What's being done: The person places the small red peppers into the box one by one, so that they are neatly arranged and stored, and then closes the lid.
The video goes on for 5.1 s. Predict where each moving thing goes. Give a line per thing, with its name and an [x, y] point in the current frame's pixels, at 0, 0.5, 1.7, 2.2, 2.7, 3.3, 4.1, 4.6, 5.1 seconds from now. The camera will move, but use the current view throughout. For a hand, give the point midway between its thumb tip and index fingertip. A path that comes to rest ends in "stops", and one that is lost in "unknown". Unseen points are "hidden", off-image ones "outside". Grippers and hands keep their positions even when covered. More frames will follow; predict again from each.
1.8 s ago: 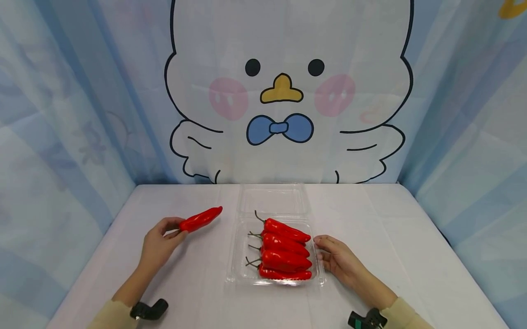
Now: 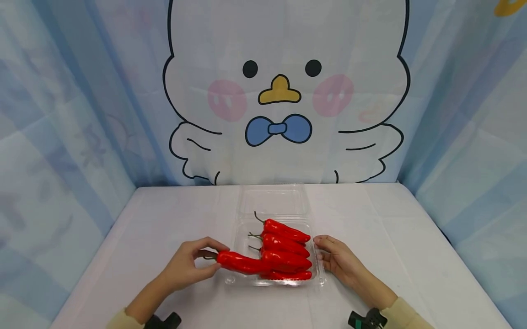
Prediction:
red chili pepper: [244, 264] [258, 269] [285, 265] [283, 258] stops
clear plastic clamshell box: [276, 247] [276, 247] [276, 247] [276, 247] [276, 247] [276, 247] [275, 237] stops
left hand: [228, 257] [241, 261] [274, 271] [263, 249] [237, 221] [240, 218] [239, 212] [238, 208] [233, 210]
right hand: [316, 239] [316, 238] [316, 239] [316, 239] [317, 233] [312, 216] [308, 210] [306, 206] [309, 210]

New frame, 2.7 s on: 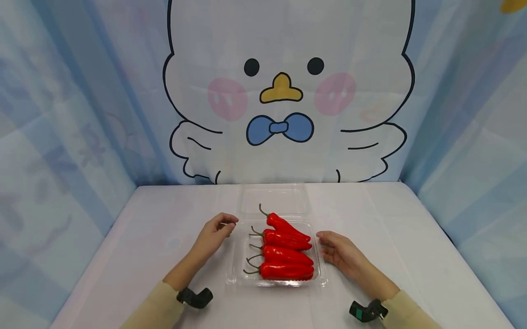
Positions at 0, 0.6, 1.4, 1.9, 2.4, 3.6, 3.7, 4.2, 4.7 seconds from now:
clear plastic clamshell box: [277, 247] [277, 247] [276, 237] [276, 233] [275, 236] [273, 240] [273, 240] [273, 232] [273, 223]
left hand: [238, 221] [241, 218] [240, 211] [239, 207] [234, 210] [232, 262] [233, 265] [236, 258] [237, 249]
right hand: [318, 233] [313, 215] [309, 210] [307, 206] [310, 209] [317, 268] [318, 271] [315, 259] [313, 247]

